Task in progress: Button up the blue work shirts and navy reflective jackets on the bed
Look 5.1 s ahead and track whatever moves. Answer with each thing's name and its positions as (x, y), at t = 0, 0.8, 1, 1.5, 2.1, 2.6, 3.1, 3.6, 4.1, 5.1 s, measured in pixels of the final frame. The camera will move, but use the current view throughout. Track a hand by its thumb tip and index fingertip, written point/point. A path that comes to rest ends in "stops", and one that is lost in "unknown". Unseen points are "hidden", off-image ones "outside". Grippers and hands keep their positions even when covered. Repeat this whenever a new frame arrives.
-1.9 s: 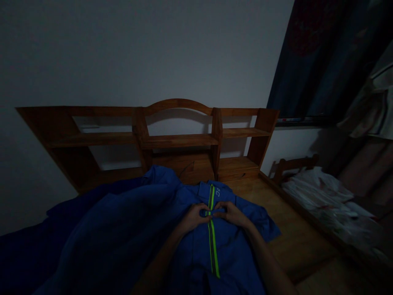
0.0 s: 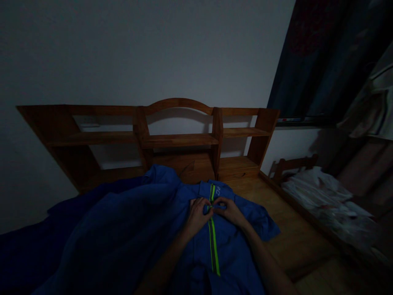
blue work shirt with neon green stripe: (208, 238) (207, 233) (203, 233) (204, 233) (205, 235) (204, 235) (204, 235) (204, 235) (204, 235) (204, 227)
left hand: (212, 208)/(212, 206) (193, 210)/(192, 208) (190, 212)/(191, 208) (193, 216)/(193, 211) (194, 221)/(195, 216) (194, 218)/(194, 213) (193, 213)/(194, 212) (193, 212)/(194, 210) (194, 212)/(195, 210) (186, 210)/(185, 207)
right hand: (214, 209)/(214, 205) (215, 203)/(213, 192) (194, 210)/(188, 204) (195, 215)/(193, 210) (198, 221)/(195, 214) (197, 217)/(196, 213) (199, 216)/(197, 212) (197, 213)/(197, 210) (199, 213)/(197, 209) (211, 199)/(208, 192)

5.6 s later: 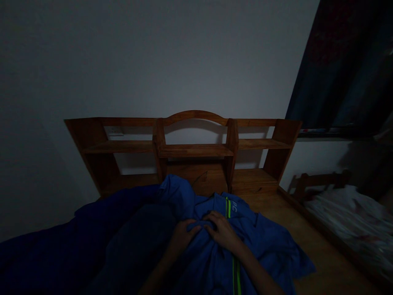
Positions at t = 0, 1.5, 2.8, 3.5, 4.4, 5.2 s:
right hand: (207, 226)/(202, 221) (204, 227)/(206, 222) (225, 212)/(222, 211) (211, 222)/(206, 216) (208, 221)/(208, 219) (208, 224)/(209, 220)

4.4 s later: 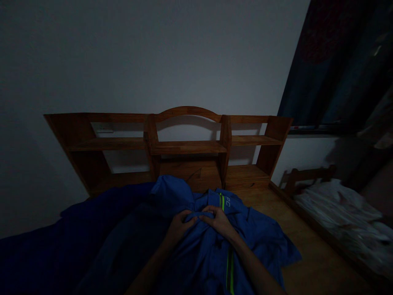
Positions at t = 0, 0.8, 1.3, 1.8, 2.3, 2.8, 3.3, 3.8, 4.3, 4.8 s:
left hand: (196, 217)/(196, 218) (196, 218)/(196, 216) (196, 220)/(196, 217) (196, 220)/(196, 217) (195, 218)/(197, 216) (194, 218)/(197, 214) (192, 215)/(190, 204) (185, 211)/(185, 206) (189, 211)/(186, 208) (195, 215)/(194, 216)
right hand: (201, 216)/(201, 215) (201, 220)/(202, 216) (201, 221)/(202, 219) (202, 222)/(201, 220) (200, 222)/(199, 212) (201, 216)/(199, 213) (212, 207)/(211, 206) (214, 205)/(214, 203) (202, 214)/(203, 209) (201, 214)/(203, 211)

